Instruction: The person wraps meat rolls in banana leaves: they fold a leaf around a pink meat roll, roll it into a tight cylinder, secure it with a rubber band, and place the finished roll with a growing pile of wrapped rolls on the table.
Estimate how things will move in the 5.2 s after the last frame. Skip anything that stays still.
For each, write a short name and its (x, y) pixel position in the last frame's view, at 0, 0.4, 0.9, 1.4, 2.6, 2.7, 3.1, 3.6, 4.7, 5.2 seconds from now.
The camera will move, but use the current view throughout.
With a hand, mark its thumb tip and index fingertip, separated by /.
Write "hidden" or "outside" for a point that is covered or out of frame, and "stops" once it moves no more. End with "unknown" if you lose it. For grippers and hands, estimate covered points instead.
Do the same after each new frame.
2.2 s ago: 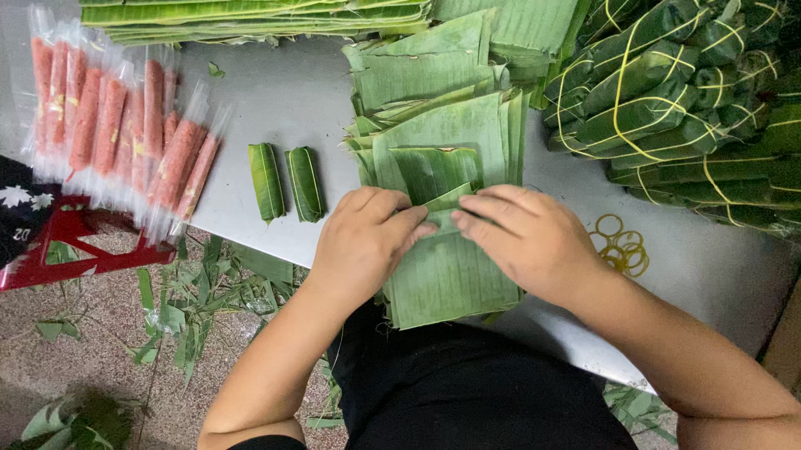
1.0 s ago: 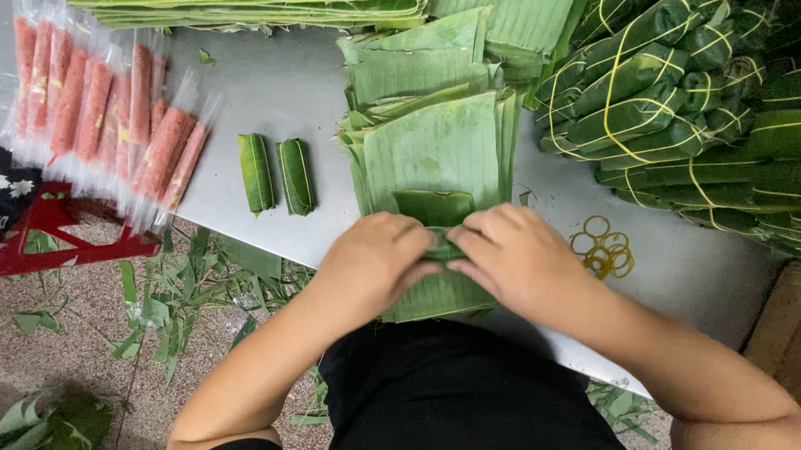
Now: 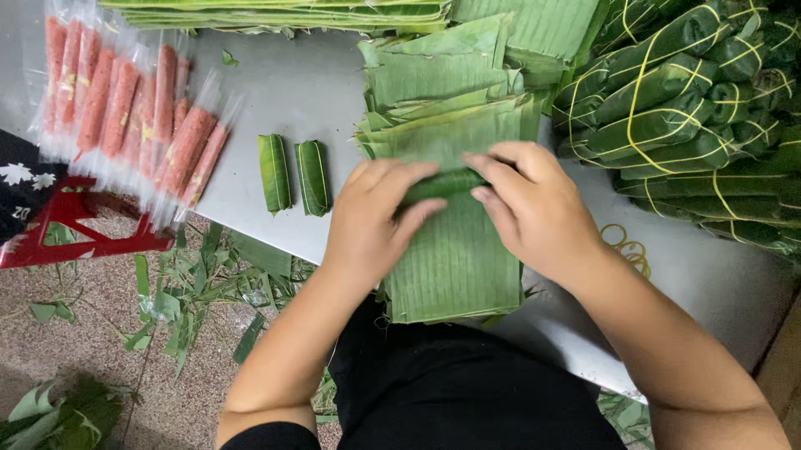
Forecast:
banana leaf roll: (443, 186) (426, 241) (490, 279) (469, 271) (492, 300) (496, 311) (481, 294) (461, 296) (443, 286) (463, 249)
yellow rubber band: hidden hidden hidden hidden hidden hidden hidden (503, 243) (469, 248) (479, 249)
left hand: (443, 209)/(432, 167) (464, 269)/(456, 234) (460, 343)/(463, 209) (469, 325)/(460, 223) (459, 311)/(503, 263) (466, 339)/(497, 261) (471, 344)/(468, 235) (433, 359)/(478, 232) (460, 309)/(418, 254) (482, 298)/(440, 194)
right hand: (476, 194)/(469, 161) (486, 237)/(482, 196) (489, 333)/(496, 239) (484, 352)/(461, 272) (510, 272)/(505, 255) (510, 275)/(508, 268) (594, 259)/(591, 241) (506, 265)/(507, 254) (506, 241)/(462, 205) (487, 302)/(464, 240)

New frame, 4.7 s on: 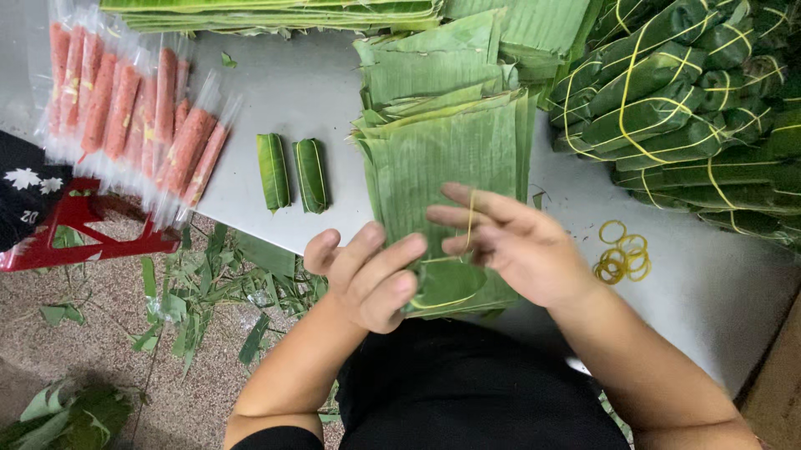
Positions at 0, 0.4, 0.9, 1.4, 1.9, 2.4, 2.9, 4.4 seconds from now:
banana leaf roll: (443, 283) (462, 245) (408, 291) (299, 169) stops
banana leaf wrapper: hidden hidden hidden (363, 18) (447, 136) (442, 148) (474, 279) (458, 220)
pink meat roll in plastic: (186, 150) (186, 150) (186, 150) (186, 150) (186, 150) (186, 150) (186, 150) (393, 251)
left hand: (461, 305)/(416, 250) (482, 294)/(438, 190) (401, 339)/(410, 232) (318, 209)/(281, 157) (429, 222)/(441, 225) (403, 198)/(412, 184) (419, 213)/(454, 214) (379, 254)/(377, 229)
right hand: (505, 237)/(461, 202) (487, 298)/(464, 236) (457, 215)/(462, 221) (440, 84)/(414, 64) (491, 195)/(467, 184) (511, 198)/(493, 191) (478, 287)/(449, 246) (455, 290)/(457, 241)

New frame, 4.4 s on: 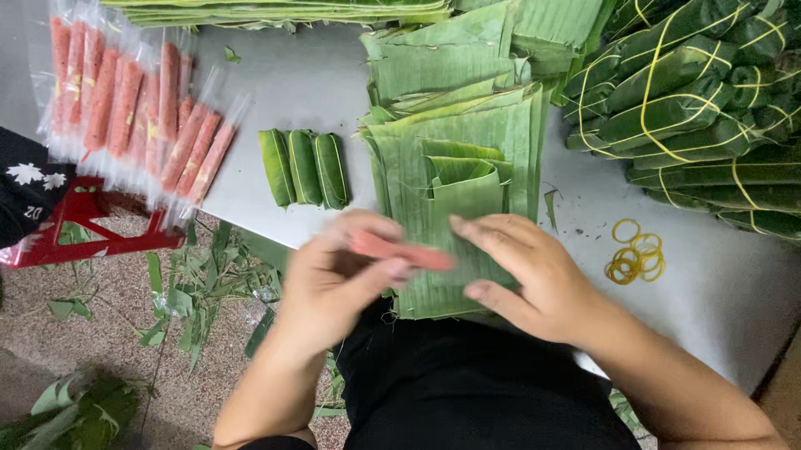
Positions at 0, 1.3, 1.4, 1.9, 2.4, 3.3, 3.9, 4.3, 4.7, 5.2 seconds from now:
banana leaf wrapper: (466, 219) (467, 204) (467, 189) (455, 239) (465, 228) (463, 176) (466, 219) (468, 233) (478, 260) (495, 299)
left hand: (385, 253)/(383, 228) (460, 240)/(455, 214) (460, 222)/(455, 197) (448, 323)/(460, 292) (453, 232)/(450, 215) (456, 194)/(450, 158) (471, 246)/(473, 195) (469, 265)/(466, 203) (463, 325)/(450, 198) (466, 307)/(492, 260)
right hand: (463, 290)/(465, 240) (484, 235)/(488, 210) (482, 223)/(483, 199) (485, 276)/(472, 244) (485, 264)/(481, 230) (480, 193)/(473, 164) (487, 207)/(471, 170) (478, 291)/(466, 237) (484, 325)/(470, 238) (481, 309)/(477, 286)

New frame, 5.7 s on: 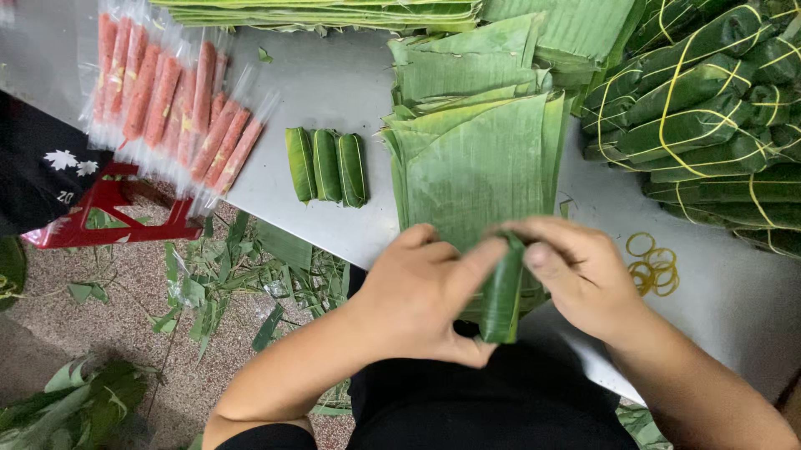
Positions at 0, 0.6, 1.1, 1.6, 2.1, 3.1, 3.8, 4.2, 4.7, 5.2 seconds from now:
banana leaf wrapper: (502, 288) (528, 319) (486, 294) (509, 304) (468, 306) (389, 201) (496, 284) (374, 230) (329, 153) (329, 153)
yellow rubber band: hidden (639, 243) (633, 243) (508, 286) (494, 277) (462, 257) (517, 304) hidden hidden hidden
left hand: (480, 334)/(489, 241) (515, 351)/(533, 271) (491, 352)/(472, 237) (514, 354)/(495, 238) (448, 372)/(478, 235) (429, 261)/(389, 171) (498, 337)/(497, 212) (385, 278)/(359, 182) (311, 195)/(290, 141) (263, 140)/(360, 116)
right hand: (524, 257)/(506, 231) (543, 293)/(525, 283) (645, 236)/(656, 236) (522, 264)/(531, 259) (515, 264)/(519, 254) (545, 346)/(514, 343) (518, 313)/(489, 245) (469, 166)/(464, 146) unknown

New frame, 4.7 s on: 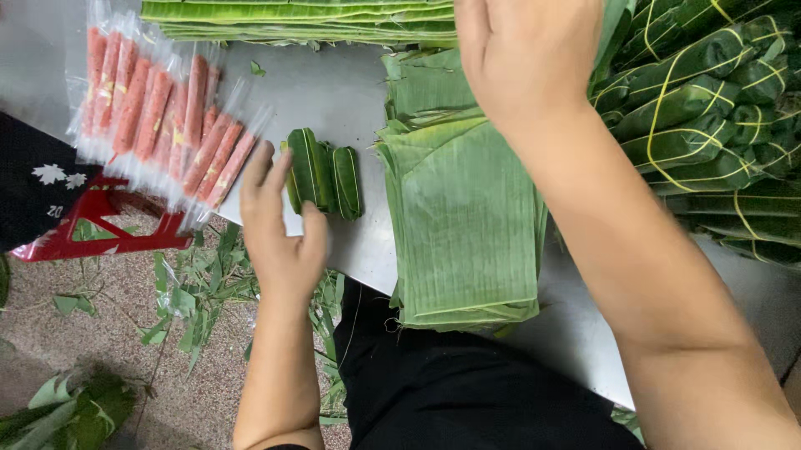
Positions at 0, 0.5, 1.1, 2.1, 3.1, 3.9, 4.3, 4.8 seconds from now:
pink meat roll in plastic: (232, 169) (232, 169) (232, 169) (232, 169) (232, 169) (232, 169) (232, 169) (236, 150)
large banana leaf: hidden hidden (452, 139) (567, 128) hidden (469, 41) stops
torn banana leaf piece: hidden hidden hidden (230, 152) (145, 233) (478, 304) (468, 275) (473, 216)
left hand: (305, 206)/(283, 153) (256, 153)/(354, 128) (354, 181)/(353, 140) (179, 140)/(215, 99) (171, 246)/(186, 208) (483, 285)/(497, 257) (409, 269)/(409, 239) (257, 169)/(231, 146)

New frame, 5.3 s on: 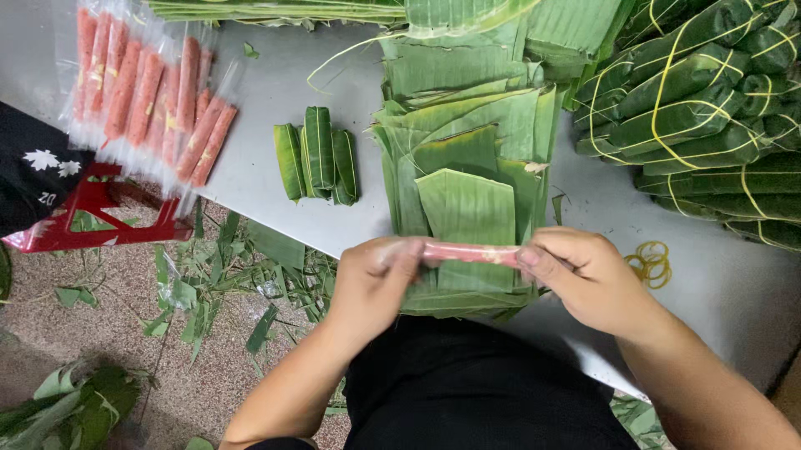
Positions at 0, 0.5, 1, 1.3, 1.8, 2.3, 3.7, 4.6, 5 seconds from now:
torn banana leaf piece: (469, 206) (464, 210) (464, 206) (456, 196) (454, 232) (461, 227) (449, 222) (479, 274) (457, 266)
left hand: (417, 245)/(434, 245) (457, 293)/(461, 255) (458, 252)/(455, 225) (447, 277)/(456, 251) (451, 286)/(444, 273) (441, 254)/(458, 232) (464, 253)/(456, 206) (458, 337)/(458, 193) (466, 314)/(447, 207)
right hand: (519, 257)/(517, 271) (495, 290)/(495, 247) (493, 251)/(490, 221) (501, 228)/(483, 197) (491, 293)/(475, 245) (482, 264)/(479, 235) (483, 227)/(469, 180) (485, 326)/(491, 226) (467, 345)/(453, 265)

